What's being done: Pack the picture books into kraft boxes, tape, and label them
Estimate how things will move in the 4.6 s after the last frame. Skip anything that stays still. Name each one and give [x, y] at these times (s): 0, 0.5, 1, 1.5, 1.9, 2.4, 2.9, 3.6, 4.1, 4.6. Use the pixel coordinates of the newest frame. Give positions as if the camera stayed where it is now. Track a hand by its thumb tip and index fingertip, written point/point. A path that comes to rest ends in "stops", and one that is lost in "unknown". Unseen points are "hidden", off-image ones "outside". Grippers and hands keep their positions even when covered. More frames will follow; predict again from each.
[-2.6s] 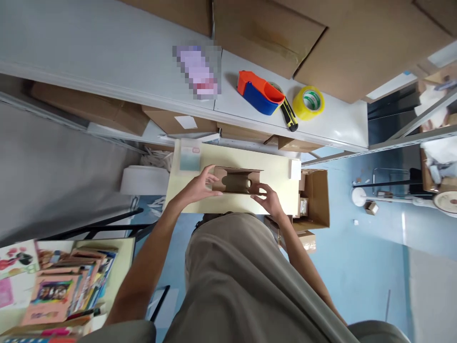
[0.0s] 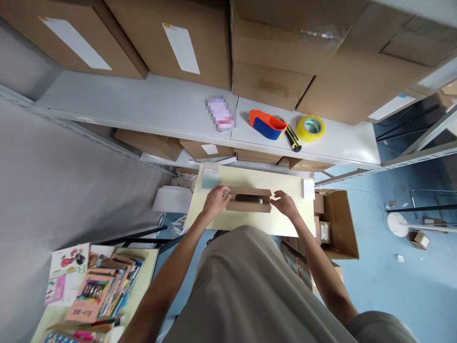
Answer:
small kraft cardboard box: [249, 199] [231, 193] [231, 193] [231, 193] [231, 193] [231, 193] [231, 193] [244, 199] [247, 198] [241, 196]
orange and blue tape dispenser: [268, 125] [265, 124] [250, 176] [242, 196] [238, 199] [227, 201] [228, 204] [240, 200] [238, 201] [235, 200]
left hand: [227, 195]/[230, 193] [253, 143]/[254, 139] [246, 192]/[241, 190] [223, 201]/[220, 185] [213, 207]/[215, 198] [211, 195]/[218, 196] [217, 193]/[219, 200] [229, 194]/[228, 200] [233, 196]/[231, 196] [241, 211]/[229, 192]
right hand: [271, 200]/[272, 195] [264, 134]/[270, 122] [246, 188]/[251, 184] [241, 207]/[249, 199] [237, 212]/[241, 199] [235, 214]/[240, 204] [228, 209]/[243, 208] [237, 202]/[255, 204] [238, 203]/[251, 205] [233, 201]/[248, 204]

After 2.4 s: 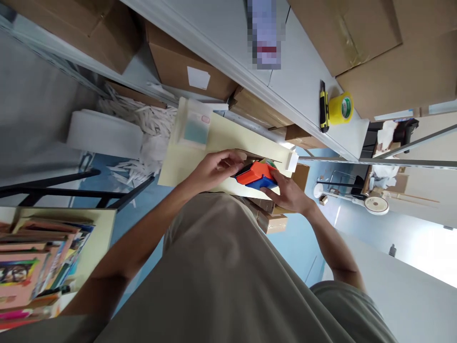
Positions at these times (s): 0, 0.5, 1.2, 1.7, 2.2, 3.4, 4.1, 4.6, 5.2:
small kraft cardboard box: [250, 160] [250, 160] [242, 165] [242, 163] [241, 161] [247, 166] [255, 168] [251, 166] [249, 166]
orange and blue tape dispenser: [257, 175] [252, 177] [266, 175] [264, 175] [261, 174] [269, 172] [303, 180] [292, 178] [290, 174]
left hand: [247, 166]/[242, 165] [238, 161]/[231, 166] [229, 157]/[224, 163] [229, 159]/[225, 157] [243, 179]/[230, 154] [241, 170]/[247, 150] [240, 170]/[238, 158] [237, 170]/[233, 159] [232, 169]/[231, 158]
right hand: [261, 189]/[262, 178] [252, 182]/[263, 182] [261, 176]/[280, 182] [261, 176]/[277, 182] [257, 174]/[272, 180] [259, 174]/[278, 181] [303, 184]/[311, 187] [294, 181]/[298, 184] [293, 178]/[297, 179]

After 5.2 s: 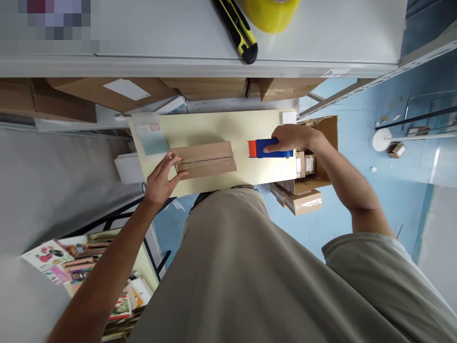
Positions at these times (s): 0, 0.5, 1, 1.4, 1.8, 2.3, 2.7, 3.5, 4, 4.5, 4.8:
small kraft cardboard box: [204, 159] [204, 160] [203, 160] [198, 167] [186, 174] [201, 162] [204, 160] [210, 153] [204, 140] [210, 154] [208, 154]
orange and blue tape dispenser: [269, 148] [250, 154] [249, 141] [248, 126] outside outside stops
left hand: [186, 170]/[181, 159] [184, 170]/[184, 162] [185, 168]/[186, 161] [186, 155]/[188, 142] [162, 78]/[146, 21] [183, 168]/[181, 164] [178, 161]/[185, 164] [189, 165]/[192, 162] [159, 147]/[174, 149] [185, 160]/[182, 160] [177, 156]/[179, 160]
right hand: [262, 154]/[277, 152] [250, 158]/[257, 153] unknown

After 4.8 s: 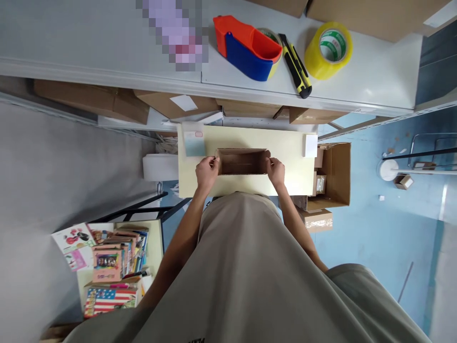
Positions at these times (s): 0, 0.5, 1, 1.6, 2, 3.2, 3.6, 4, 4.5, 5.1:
plastic-wrapped teal and white picture book: [194, 141] [194, 141] [193, 141] [184, 137] [177, 135] [260, 164] [256, 173] [248, 162] [246, 161] [244, 166]
left hand: [217, 159]/[217, 163] [216, 155]/[212, 164] [195, 153]/[189, 145] unknown
right hand: [266, 155]/[268, 167] [270, 156]/[271, 167] [228, 157]/[230, 151] unknown

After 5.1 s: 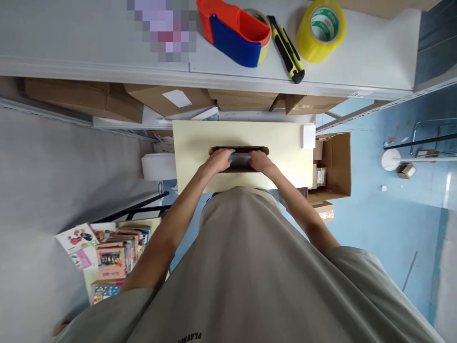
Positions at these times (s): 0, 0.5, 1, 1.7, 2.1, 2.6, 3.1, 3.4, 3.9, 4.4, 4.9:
small kraft cardboard box: [240, 160] [240, 152] [239, 156] [240, 158] [239, 155] [240, 156] [238, 156] [234, 151] stops
orange and blue tape dispenser: [234, 33] [234, 33] [234, 33] [234, 33] [234, 33] [234, 33] [234, 33] [231, 33] [230, 100] [218, 153] [208, 175]
left hand: [231, 162]/[236, 154] [213, 158]/[214, 152] [222, 162]/[224, 150] [231, 174]/[221, 146] [225, 160]/[222, 153] [220, 156]/[221, 154] [217, 144]/[219, 141] [218, 72]/[223, 63] [221, 130]/[218, 123] [208, 169]/[211, 165] [188, 162]/[196, 162]
right hand: [251, 161]/[247, 160] [267, 157]/[264, 149] [253, 163]/[249, 155] [249, 166]/[259, 143] [258, 156]/[257, 155] [261, 155]/[259, 155] [261, 141]/[258, 139] [239, 59]/[240, 36] [222, 115]/[233, 110] [211, 167]/[221, 157] [209, 187]/[222, 178]

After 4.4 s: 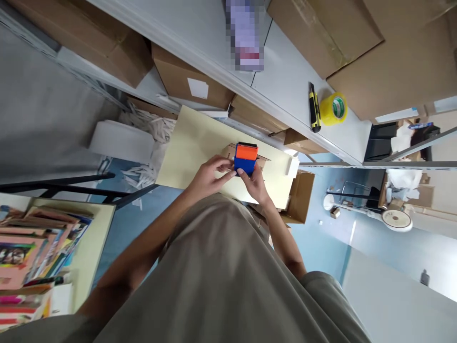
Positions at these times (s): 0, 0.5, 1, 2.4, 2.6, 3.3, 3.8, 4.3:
small kraft cardboard box: [233, 154] [233, 154] [233, 154] [236, 161] [232, 159] [243, 163] [245, 169] [243, 165]
orange and blue tape dispenser: [246, 159] [231, 176] [237, 177] [246, 161] [245, 163] [242, 164] [247, 162] [261, 167]
left hand: [235, 170]/[233, 167] [219, 158]/[218, 160] [219, 149]/[219, 152] [221, 156]/[220, 154] [229, 167]/[226, 152] [237, 163]/[237, 144] [232, 166]/[238, 159] [232, 168]/[234, 160]
right hand: [238, 169]/[240, 163] [225, 187]/[235, 182] [234, 184]/[247, 184] [238, 161]/[256, 166] [236, 162]/[255, 167] [230, 164]/[248, 165] [235, 160]/[255, 166] [251, 166]/[270, 175]

